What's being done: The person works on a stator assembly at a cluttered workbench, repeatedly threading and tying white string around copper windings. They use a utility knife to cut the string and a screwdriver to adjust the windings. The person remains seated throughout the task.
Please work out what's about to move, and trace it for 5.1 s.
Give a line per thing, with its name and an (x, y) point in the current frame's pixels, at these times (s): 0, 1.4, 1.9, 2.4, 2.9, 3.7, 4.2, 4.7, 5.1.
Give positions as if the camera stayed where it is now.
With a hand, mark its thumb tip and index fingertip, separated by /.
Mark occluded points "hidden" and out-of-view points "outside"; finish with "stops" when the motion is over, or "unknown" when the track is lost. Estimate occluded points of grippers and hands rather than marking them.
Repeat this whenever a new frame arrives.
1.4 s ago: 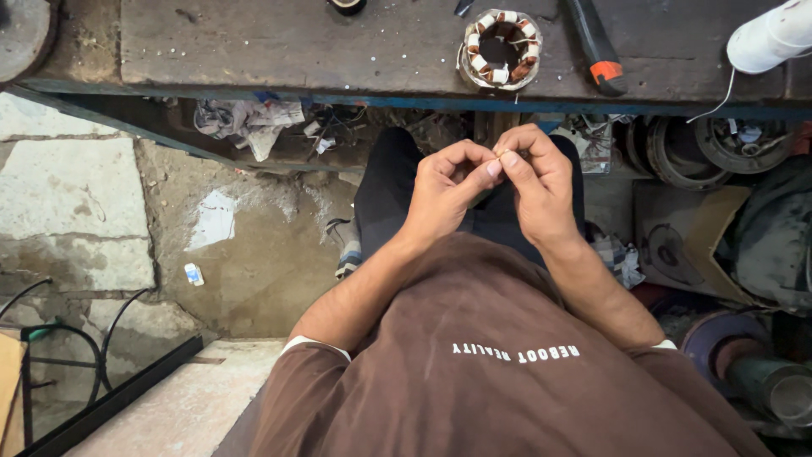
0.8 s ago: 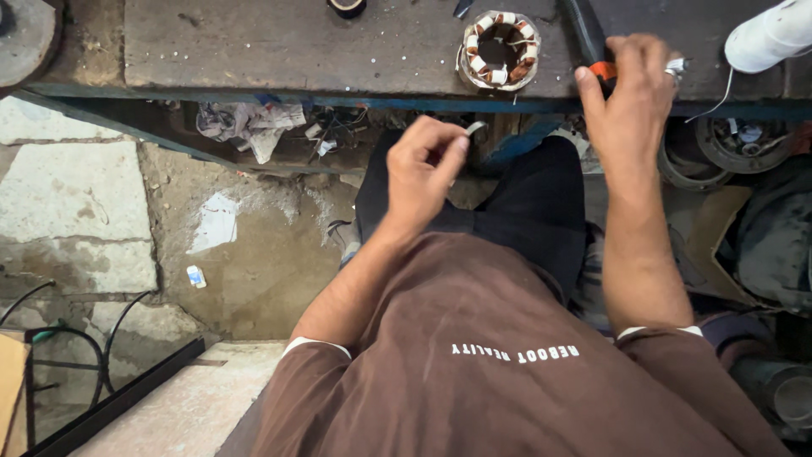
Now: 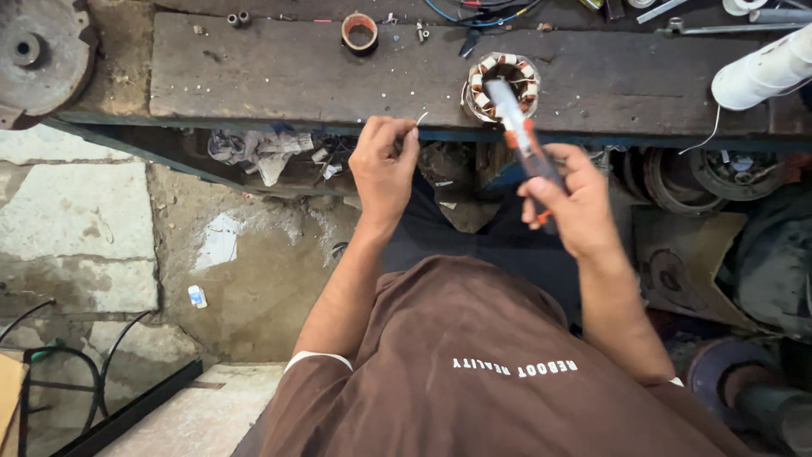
orange and grey utility knife: (528, 151) (455, 158) (457, 157) (452, 160) (449, 161) (434, 143) (430, 140) (442, 152) (440, 151)
right hand: (535, 179)/(539, 151) (462, 184)/(462, 144) (463, 183)/(464, 144) (460, 187)/(459, 148) (459, 189)/(456, 151) (449, 179)/(438, 141) (449, 179)/(437, 141) (458, 184)/(452, 146) (458, 183)/(453, 145)

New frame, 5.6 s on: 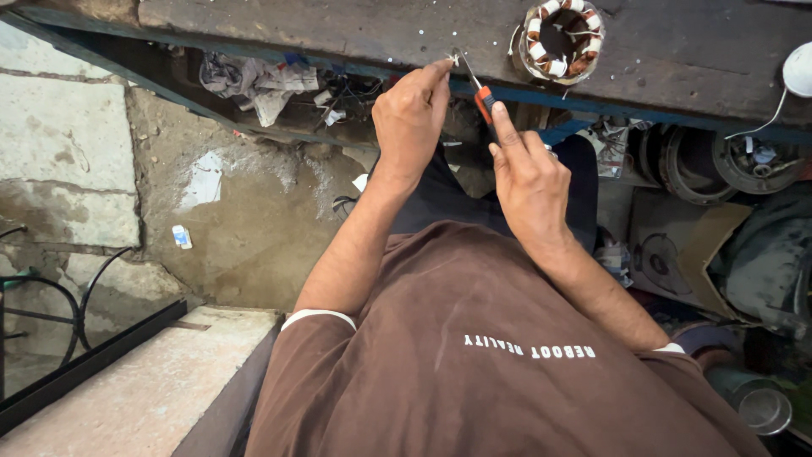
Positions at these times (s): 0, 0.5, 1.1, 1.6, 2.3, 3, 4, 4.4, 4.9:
orange and grey utility knife: (487, 108) (488, 106) (484, 95) (483, 99) (489, 106) (485, 98) (497, 107) (469, 21) (470, 38)
short wire with white sleeve: (454, 58) (456, 54) (456, 52) (455, 53) (457, 55) (456, 50) (441, 50) (461, 95) (489, 148)
left hand: (446, 74)/(448, 59) (450, 74)/(453, 56) (451, 82)/(455, 53) (450, 79)/(454, 54) (450, 75)/(455, 54) (447, 70)/(454, 51) (432, 73)/(432, 53) (428, 121)/(428, 95) (475, 169)/(473, 138)
right hand: (493, 149)/(497, 103) (495, 147)/(500, 100) (490, 143)/(490, 97) (493, 145)/(489, 100) (496, 151)/(495, 105) (493, 150)/(494, 103) (502, 145)/(505, 99) (470, 82)/(464, 24) (510, 137)/(504, 133)

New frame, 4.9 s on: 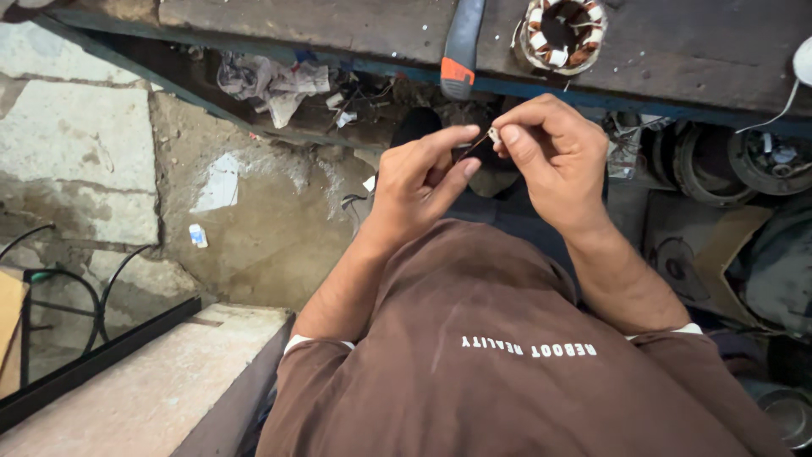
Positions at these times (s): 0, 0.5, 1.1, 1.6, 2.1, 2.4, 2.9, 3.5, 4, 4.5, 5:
orange and grey utility knife: (466, 25) (466, 25) (466, 25) (466, 25) (466, 25) (466, 25) (466, 25) (452, 29) (477, 98) (454, 93) (450, 86)
short wire with white sleeve: (486, 137) (505, 140) (497, 163) (519, 165) (529, 172) (509, 174) (473, 153) (414, 56) (431, 50) (435, 48) (432, 43)
left hand: (473, 159)/(469, 126) (486, 157)/(490, 139) (484, 167)/(491, 150) (503, 167)/(500, 169) (515, 191)/(516, 188) (511, 184)/(503, 181) (465, 158)/(462, 159) (408, 68)/(405, 61) (428, 73)/(423, 48) stops
right hand: (506, 126)/(501, 122) (500, 147)/(501, 125) (506, 163)/(504, 166) (533, 162)/(529, 183) (533, 164)/(534, 186) (516, 162)/(516, 179) (483, 140)/(487, 157) (459, 70)/(491, 24) (486, 145)/(499, 102) (472, 138)/(470, 94) (467, 136)/(463, 92)

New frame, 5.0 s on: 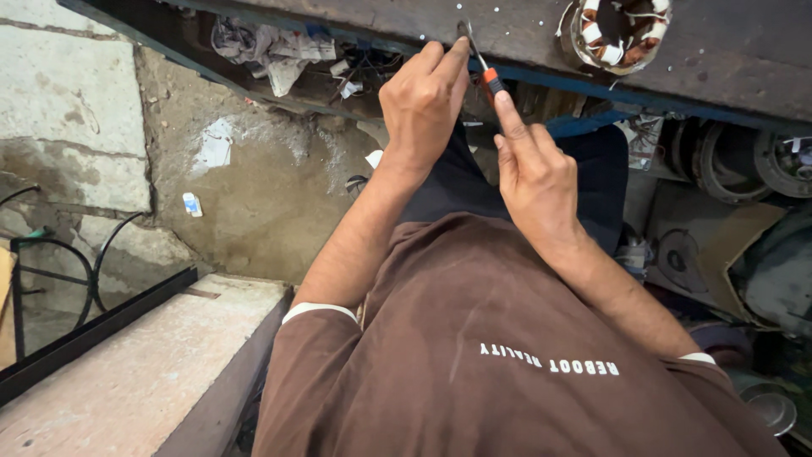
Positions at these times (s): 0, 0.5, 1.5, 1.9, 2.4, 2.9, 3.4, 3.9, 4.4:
orange and grey utility knife: (495, 91) (496, 108) (523, 93) (508, 95) (508, 93) (507, 96) (500, 92) (501, 105) (519, 82)
left hand: (464, 63)/(464, 36) (462, 50)/(460, 39) (463, 62)/(473, 33) (453, 58)/(463, 39) (452, 54)/(460, 39) (447, 52)/(457, 38) (443, 48)/(452, 27) (443, 45)/(449, 27) (442, 48)/(448, 35)
right hand: (498, 139)/(502, 93) (500, 154)/(503, 109) (520, 134)/(529, 92) (514, 136)/(521, 92) (517, 135)/(520, 92) (525, 140)/(522, 96) (523, 139)/(517, 93) (515, 147)/(511, 104) (527, 128)/(532, 83)

